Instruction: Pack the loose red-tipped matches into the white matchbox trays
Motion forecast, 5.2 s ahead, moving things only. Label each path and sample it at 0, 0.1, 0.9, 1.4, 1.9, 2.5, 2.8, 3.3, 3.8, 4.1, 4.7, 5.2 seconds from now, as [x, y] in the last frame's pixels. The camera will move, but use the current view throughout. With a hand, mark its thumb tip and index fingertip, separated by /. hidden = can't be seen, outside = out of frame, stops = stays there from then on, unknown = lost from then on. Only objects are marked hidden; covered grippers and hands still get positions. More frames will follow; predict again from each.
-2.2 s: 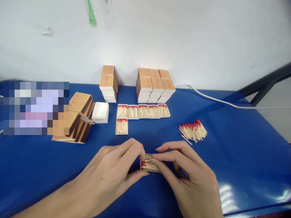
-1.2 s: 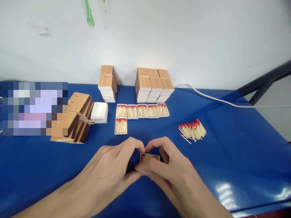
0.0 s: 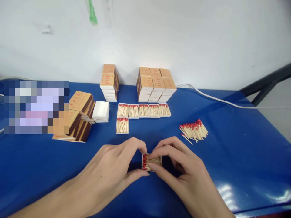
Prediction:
white matchbox tray filled with matches: [152, 162] [152, 162] [153, 159] [154, 149] [152, 152] [138, 132] [138, 132] [134, 128] stops
empty white matchbox tray: [101, 109] [101, 109] [101, 109] [101, 109] [101, 109] [101, 109] [101, 109] [101, 109] [100, 109] [126, 136] [150, 167] [149, 162]
red-tipped match: [187, 139] [187, 139] [187, 139] [187, 139] [187, 139] [187, 139] [187, 139] [187, 139] [187, 139] [186, 138] [185, 138] [164, 141]
left hand: [140, 168]/[143, 155] [141, 167]/[143, 154] [139, 159]/[147, 144] [134, 151]/[145, 138] [136, 148]/[143, 142] [136, 151]/[138, 157] [137, 152]/[134, 164] unknown
right hand: [149, 161]/[149, 162] [149, 161]/[148, 162] [151, 166]/[152, 152] [157, 159]/[151, 142] [156, 161]/[148, 140] [144, 141]/[136, 122] [143, 141]/[141, 126] [140, 137]/[138, 120] [140, 138]/[140, 115] [162, 132]/[161, 117] [191, 138]/[188, 135] [171, 138]/[170, 142]

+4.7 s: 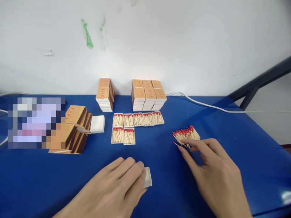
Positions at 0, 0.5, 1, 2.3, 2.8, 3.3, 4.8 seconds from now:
empty white matchbox tray: [145, 177] [144, 172] [145, 172] [148, 178] [148, 178] [148, 178] [139, 174]
red-tipped match: [178, 146] [158, 150] [159, 157] stops
red-tipped match: hidden hidden [172, 148] [162, 155] stops
red-tipped match: hidden hidden hidden [175, 141] [161, 149] [160, 154] [160, 150]
left hand: [142, 185]/[146, 175] [138, 178]/[146, 171] [143, 176]/[147, 169] [146, 182]/[150, 171] [146, 180]/[152, 170] [145, 181]/[151, 170] [134, 180]/[157, 168]
right hand: [182, 146]/[181, 142] [164, 147]/[164, 151] [173, 145]/[173, 148] [179, 141]/[178, 141] [169, 152]/[167, 153] [169, 151]/[167, 153] [169, 151]/[164, 152]

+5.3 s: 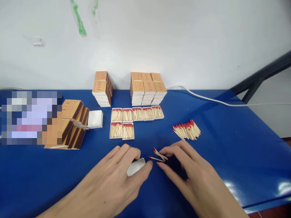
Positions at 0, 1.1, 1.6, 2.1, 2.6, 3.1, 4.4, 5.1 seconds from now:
red-tipped match: [156, 159] [157, 159] [155, 156] [154, 138] [152, 143] stops
red-tipped match: [160, 155] [160, 156] [157, 156] [156, 138] [158, 142] [158, 142] [158, 142] hidden
red-tipped match: [160, 154] [160, 155] [158, 155] [157, 138] [160, 140] [160, 140] hidden hidden
small bunch of red-tipped matches: hidden hidden hidden hidden [176, 133] [174, 133] [160, 139] [158, 142]
left hand: [134, 172]/[151, 163] [136, 169]/[154, 158] [138, 170]/[146, 158] [140, 170]/[146, 158] [139, 171]/[146, 155] stops
right hand: [161, 159]/[160, 154] [161, 151]/[162, 156] [159, 156]/[160, 159] [159, 138]/[161, 142] [180, 134]/[182, 135] [179, 135]/[180, 139] [162, 137]/[163, 139] [176, 135]/[177, 137]

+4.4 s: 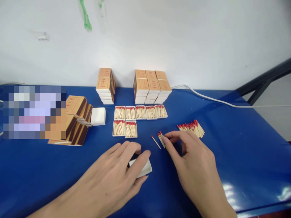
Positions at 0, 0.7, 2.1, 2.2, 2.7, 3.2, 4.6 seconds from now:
small bunch of red-tipped matches: hidden [176, 134] [165, 137] stops
small bunch of red-tipped matches: hidden hidden hidden hidden [182, 130] [173, 133] [163, 138]
right hand: [165, 136]/[166, 138] [180, 134]/[180, 136] [170, 137]/[170, 143] [168, 138]/[168, 144] [186, 130]/[185, 132] [179, 133]/[178, 138] [187, 131]/[186, 135]

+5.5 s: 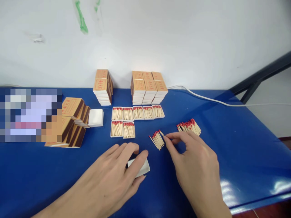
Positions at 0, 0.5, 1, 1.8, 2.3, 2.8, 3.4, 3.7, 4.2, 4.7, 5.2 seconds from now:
small bunch of red-tipped matches: hidden [179, 130] [179, 131] [166, 134] [163, 136] [163, 136] [163, 138] [161, 135] [164, 133] [161, 134] [160, 138]
right hand: [167, 133]/[167, 140] [183, 131]/[183, 136] [184, 131]/[183, 134] [172, 134]/[172, 141] [166, 134]/[169, 140] [166, 134]/[168, 137] [166, 137]/[166, 141] [164, 134]/[165, 138] [166, 132]/[166, 136] [162, 131]/[164, 136] [165, 135]/[165, 139]

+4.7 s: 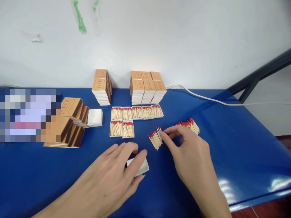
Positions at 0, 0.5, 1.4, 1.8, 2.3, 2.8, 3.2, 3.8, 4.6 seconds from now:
small bunch of red-tipped matches: hidden hidden [179, 129] [176, 130] [176, 130] [176, 128] [176, 128] [170, 129] [167, 132]
right hand: [161, 131]/[164, 135] [165, 135]/[164, 138] [182, 129]/[180, 131] [182, 129]/[181, 129] [181, 129]/[181, 129] [182, 128]/[180, 131] [181, 128]/[180, 131] [174, 130]/[175, 134] [170, 133]/[170, 136]

